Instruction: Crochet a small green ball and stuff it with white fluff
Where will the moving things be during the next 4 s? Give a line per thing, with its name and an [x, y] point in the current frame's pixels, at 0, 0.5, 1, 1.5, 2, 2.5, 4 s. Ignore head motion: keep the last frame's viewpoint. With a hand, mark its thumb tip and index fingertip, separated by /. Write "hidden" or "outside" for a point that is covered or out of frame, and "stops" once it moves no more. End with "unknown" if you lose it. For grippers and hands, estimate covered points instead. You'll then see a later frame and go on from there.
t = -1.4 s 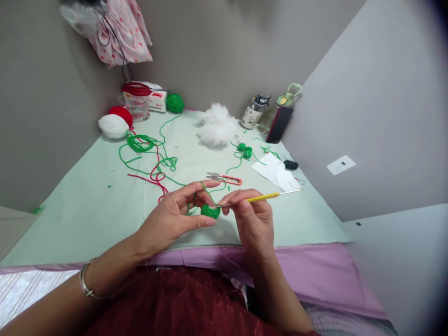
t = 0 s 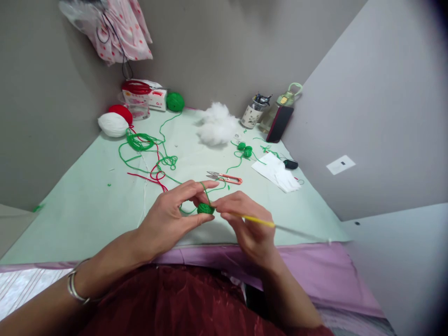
small green crocheted ball: [206, 209] [210, 210] [205, 216] [214, 214] [212, 212] [212, 212] [211, 219]
yellow-handled crochet hook: [262, 221] [249, 260] [266, 203] [263, 216] [257, 219] [245, 225] [263, 199]
left hand: [216, 212]/[220, 188] [217, 211]/[222, 187] [213, 223]/[222, 187] [218, 220]/[216, 180] [219, 217]/[211, 178] [220, 217]/[211, 181] [211, 217]/[228, 197]
right hand: [220, 214]/[210, 213] [218, 222]/[208, 218] [242, 204]/[236, 207] [228, 206]/[221, 206] [222, 209]/[215, 205] [220, 209]/[211, 203] [245, 201]/[239, 205]

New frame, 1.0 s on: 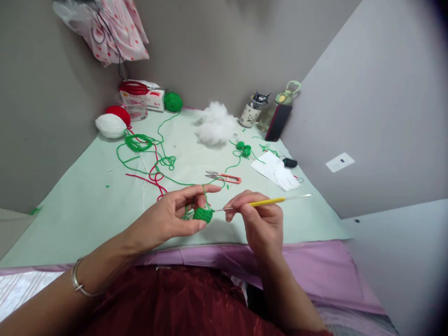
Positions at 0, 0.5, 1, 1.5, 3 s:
small green crocheted ball: [203, 216] [213, 214] [211, 211] [211, 212] [210, 219]
yellow-handled crochet hook: [265, 203] [261, 215] [256, 219] [244, 225] [261, 198]
left hand: [211, 223]/[220, 186] [216, 220]/[215, 180] [218, 217]/[210, 177] [218, 217]/[210, 181] [209, 217]/[227, 196]
right hand: [241, 204]/[235, 207] [226, 206]/[219, 206] [221, 208]/[213, 205] [219, 209]/[209, 203] [243, 200]/[238, 204]

